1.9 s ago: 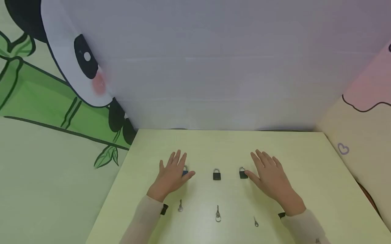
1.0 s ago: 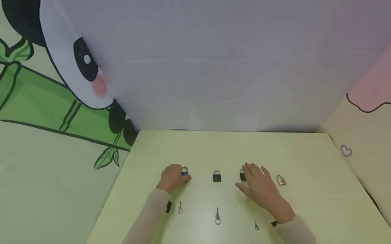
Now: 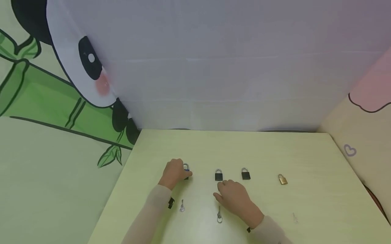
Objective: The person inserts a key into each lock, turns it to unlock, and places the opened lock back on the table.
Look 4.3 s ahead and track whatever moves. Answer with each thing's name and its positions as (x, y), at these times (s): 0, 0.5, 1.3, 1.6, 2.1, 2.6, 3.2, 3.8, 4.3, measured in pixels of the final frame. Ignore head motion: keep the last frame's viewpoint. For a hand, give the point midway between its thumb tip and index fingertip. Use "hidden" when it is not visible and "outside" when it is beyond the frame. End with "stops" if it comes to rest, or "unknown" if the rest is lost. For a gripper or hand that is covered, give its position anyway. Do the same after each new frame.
silver key: (182, 206) (182, 206) hidden hidden (182, 202) (179, 205) (180, 189) (181, 185) (183, 183)
right hand: (213, 193) (186, 204) (177, 208) (177, 207) (177, 206) (173, 203) (175, 190) (176, 185) (177, 181)

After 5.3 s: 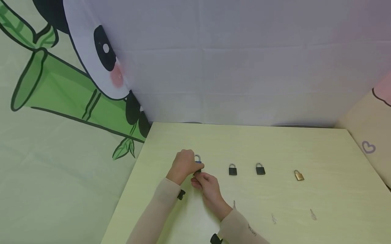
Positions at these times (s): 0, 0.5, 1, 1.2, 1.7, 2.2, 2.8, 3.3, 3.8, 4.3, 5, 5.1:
blue padlock: (198, 164) (197, 164) (196, 163) (196, 162) (197, 165) (199, 169) stops
silver key: (195, 176) (193, 176) (193, 175) (193, 175) (193, 177) (192, 183) stops
left hand: (191, 164) (190, 164) (189, 164) (189, 164) (192, 167) (193, 174) stops
right hand: (189, 175) (188, 174) (187, 174) (190, 173) (199, 160) (199, 159) (206, 167) (210, 165) (210, 165) (212, 165) (216, 175) (217, 176)

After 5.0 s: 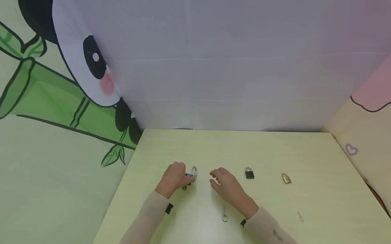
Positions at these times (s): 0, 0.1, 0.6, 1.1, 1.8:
right hand: (205, 178) (206, 178) (208, 181) (210, 182) (216, 184)

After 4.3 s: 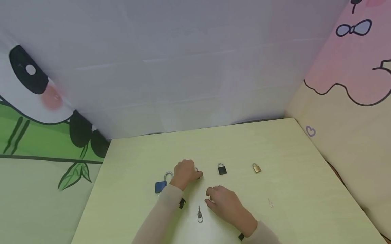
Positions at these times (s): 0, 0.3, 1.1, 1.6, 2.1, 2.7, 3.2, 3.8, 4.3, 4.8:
key with ring: (200, 214) (200, 214) (199, 212) (197, 214) (195, 216) (195, 211) (196, 199) (196, 190) stops
right hand: (203, 198) (200, 206) (196, 214) (196, 214) (194, 217) (190, 213) (189, 200) (190, 191) (189, 189) (189, 188)

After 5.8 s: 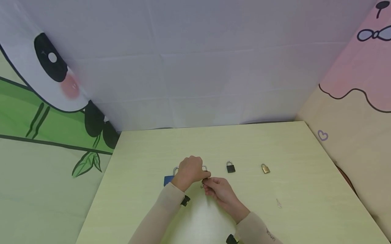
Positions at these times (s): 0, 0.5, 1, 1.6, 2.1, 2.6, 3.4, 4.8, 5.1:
black padlock: (205, 173) (204, 171) (203, 171) (205, 170) (203, 170) (203, 172) (204, 178) (205, 183) (205, 181)
key with ring: (203, 184) (202, 183) (201, 182) (203, 181) (201, 182) (197, 183) hidden (194, 191) (196, 191)
left hand: (197, 172) (197, 171) (195, 171) (197, 172) (194, 171) (195, 175) (192, 180) stops
right hand: (197, 182) (196, 181) (196, 181) (196, 180) (195, 180) (205, 175) (210, 177) stops

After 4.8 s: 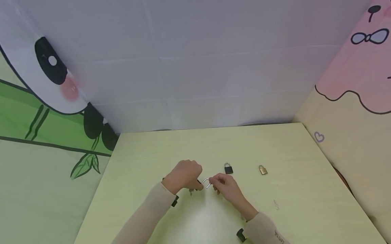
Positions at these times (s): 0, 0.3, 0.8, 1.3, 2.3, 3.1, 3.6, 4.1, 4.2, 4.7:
black padlock: (202, 183) (202, 182) (201, 178) stops
key with ring: (191, 192) (194, 192) (197, 189) (199, 183) (202, 184) (202, 186) hidden hidden hidden hidden
left hand: (192, 183) (192, 182) (192, 179) (194, 175) (195, 176) (204, 171) (212, 169) (223, 169) stops
right hand: (204, 181) (206, 180) (209, 179) (211, 180) (217, 181) (228, 187) (237, 187) (243, 192) (244, 193) (245, 195)

